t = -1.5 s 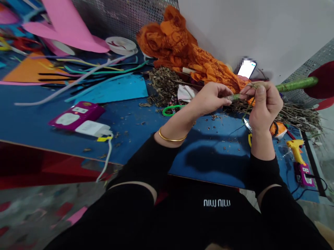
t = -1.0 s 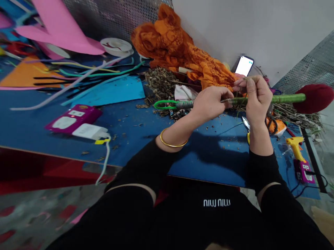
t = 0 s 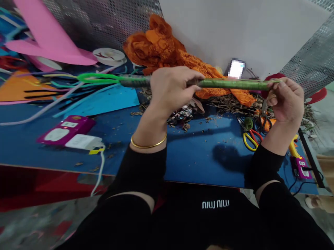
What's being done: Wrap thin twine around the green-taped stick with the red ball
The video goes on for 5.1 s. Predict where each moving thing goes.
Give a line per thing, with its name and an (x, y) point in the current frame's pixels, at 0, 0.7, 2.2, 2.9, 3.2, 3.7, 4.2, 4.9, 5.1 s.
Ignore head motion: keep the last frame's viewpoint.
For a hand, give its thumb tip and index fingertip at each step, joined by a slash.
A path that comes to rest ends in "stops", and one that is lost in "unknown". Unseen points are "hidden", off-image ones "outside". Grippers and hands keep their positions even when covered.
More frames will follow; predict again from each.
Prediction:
green-wrapped stick with red ball: (214, 83) (239, 89) (260, 82) (257, 85) (265, 87) (270, 85) (268, 84) (262, 84) (257, 78)
thin green twine: (264, 83) hidden (235, 99) (232, 103) (233, 104) hidden hidden (237, 103) (238, 98)
left hand: (199, 87)/(204, 79) (197, 91)/(199, 82) (224, 99)/(227, 93) (224, 99)/(228, 92) (225, 101)/(229, 93) (223, 99)/(219, 101) (224, 104)/(218, 108) (223, 101)/(222, 104) (223, 97)/(222, 99)

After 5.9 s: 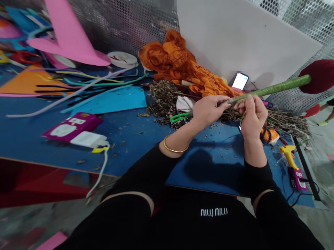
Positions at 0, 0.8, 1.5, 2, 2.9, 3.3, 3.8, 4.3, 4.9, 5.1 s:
green-wrapped stick with red ball: (256, 94) (240, 105) (236, 111) (237, 112) (235, 111) (225, 93) (220, 94) (238, 91) (244, 80) (242, 81)
thin green twine: (243, 101) (238, 99) (237, 99) (240, 101) (246, 99) (274, 98) (287, 97) (262, 98) (225, 100) (235, 96)
small ball of green twine: (254, 134) (254, 134) (254, 134) (254, 134) (254, 134) (254, 134) (284, 123) (268, 132) stops
left hand: (228, 104)/(230, 102) (228, 109)/(227, 108) (225, 111)/(227, 109) (232, 113)/(233, 107) (229, 111)/(234, 108) (213, 95)/(219, 89) (204, 95)/(207, 89) (208, 96)/(213, 90) (223, 94)/(228, 89) (224, 94)/(229, 90)
right hand: (247, 94)/(241, 108) (243, 98)/(234, 104) (242, 94)/(233, 99) (244, 92)/(238, 100) (253, 93)/(251, 103) (294, 100)/(292, 99) (327, 105)/(325, 94) unknown

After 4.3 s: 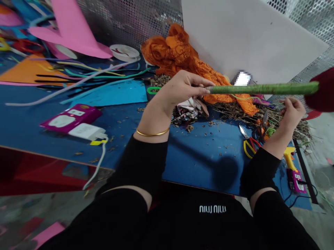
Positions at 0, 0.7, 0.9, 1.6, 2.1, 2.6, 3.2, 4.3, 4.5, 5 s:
green-wrapped stick with red ball: (240, 90) (247, 78) (245, 80) (249, 92) (239, 101) (236, 105) (230, 101) (233, 87) (238, 85) (241, 78)
thin green twine: (264, 98) (227, 98) (237, 94) (241, 99) (245, 93) (237, 94) (240, 93) (217, 112) (217, 112) (231, 94)
left hand: (209, 93)/(215, 88) (225, 92)/(230, 87) (226, 92)/(231, 88) (229, 101)/(231, 99) (226, 105)/(229, 100) (228, 107)/(231, 101) (223, 102)/(229, 98) (207, 93)/(212, 86) (215, 94)/(220, 87) (222, 90)/(223, 84)

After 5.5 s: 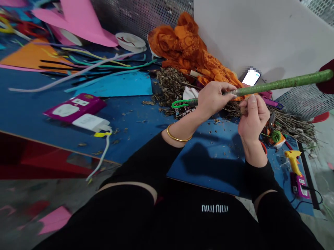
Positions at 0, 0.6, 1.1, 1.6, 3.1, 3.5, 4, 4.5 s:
green-wrapped stick with red ball: (256, 89) (246, 98) (242, 102) (242, 104) (253, 85) (255, 85) hidden hidden
thin green twine: (245, 97) (252, 94) (247, 92) (247, 95) (260, 98) (237, 97) (246, 97) (247, 99)
left hand: (234, 96)/(236, 92) (232, 100)/(235, 96) (233, 103)/(237, 99) (236, 105)/(241, 102) (225, 91)/(228, 85) (231, 93)/(236, 86) unknown
right hand: (252, 97)/(239, 107) (260, 94)/(247, 99) (255, 89)/(246, 91) (253, 89)/(244, 95) (277, 100)/(276, 99) (236, 94)/(233, 105) (256, 94)/(240, 97) (254, 97)/(237, 99)

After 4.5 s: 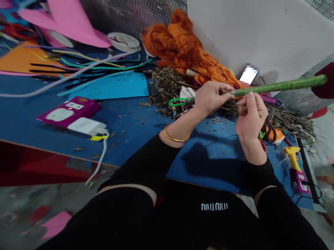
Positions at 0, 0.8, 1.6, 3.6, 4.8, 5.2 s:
green-wrapped stick with red ball: hidden (240, 99) (239, 103) (250, 93) hidden (254, 91)
thin green twine: (244, 97) (245, 96) (242, 92) (256, 100) (248, 95) (244, 98)
right hand: (251, 94)/(234, 97) (252, 92)/(242, 102) (249, 86)/(239, 92) (275, 99)/(274, 101) (258, 93)/(235, 91) (252, 93)/(233, 97)

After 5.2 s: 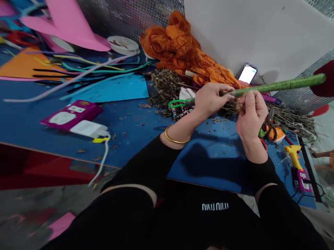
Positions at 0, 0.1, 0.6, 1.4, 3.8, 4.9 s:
green-wrapped stick with red ball: (253, 90) (248, 92) (241, 105) (235, 105) (251, 84) (236, 103)
thin green twine: (242, 97) (243, 93) (245, 90) (243, 96) (242, 93) (243, 88)
left hand: (230, 96)/(233, 92) (231, 97)/(233, 92) (231, 104)/(237, 100) (235, 106)/(238, 105) (228, 91)/(229, 88) (228, 102)/(231, 99)
right hand: (250, 91)/(232, 97) (254, 89)/(239, 98) (249, 82)/(240, 83) (247, 81)/(243, 91) (251, 88)/(234, 91) (253, 80)/(243, 84)

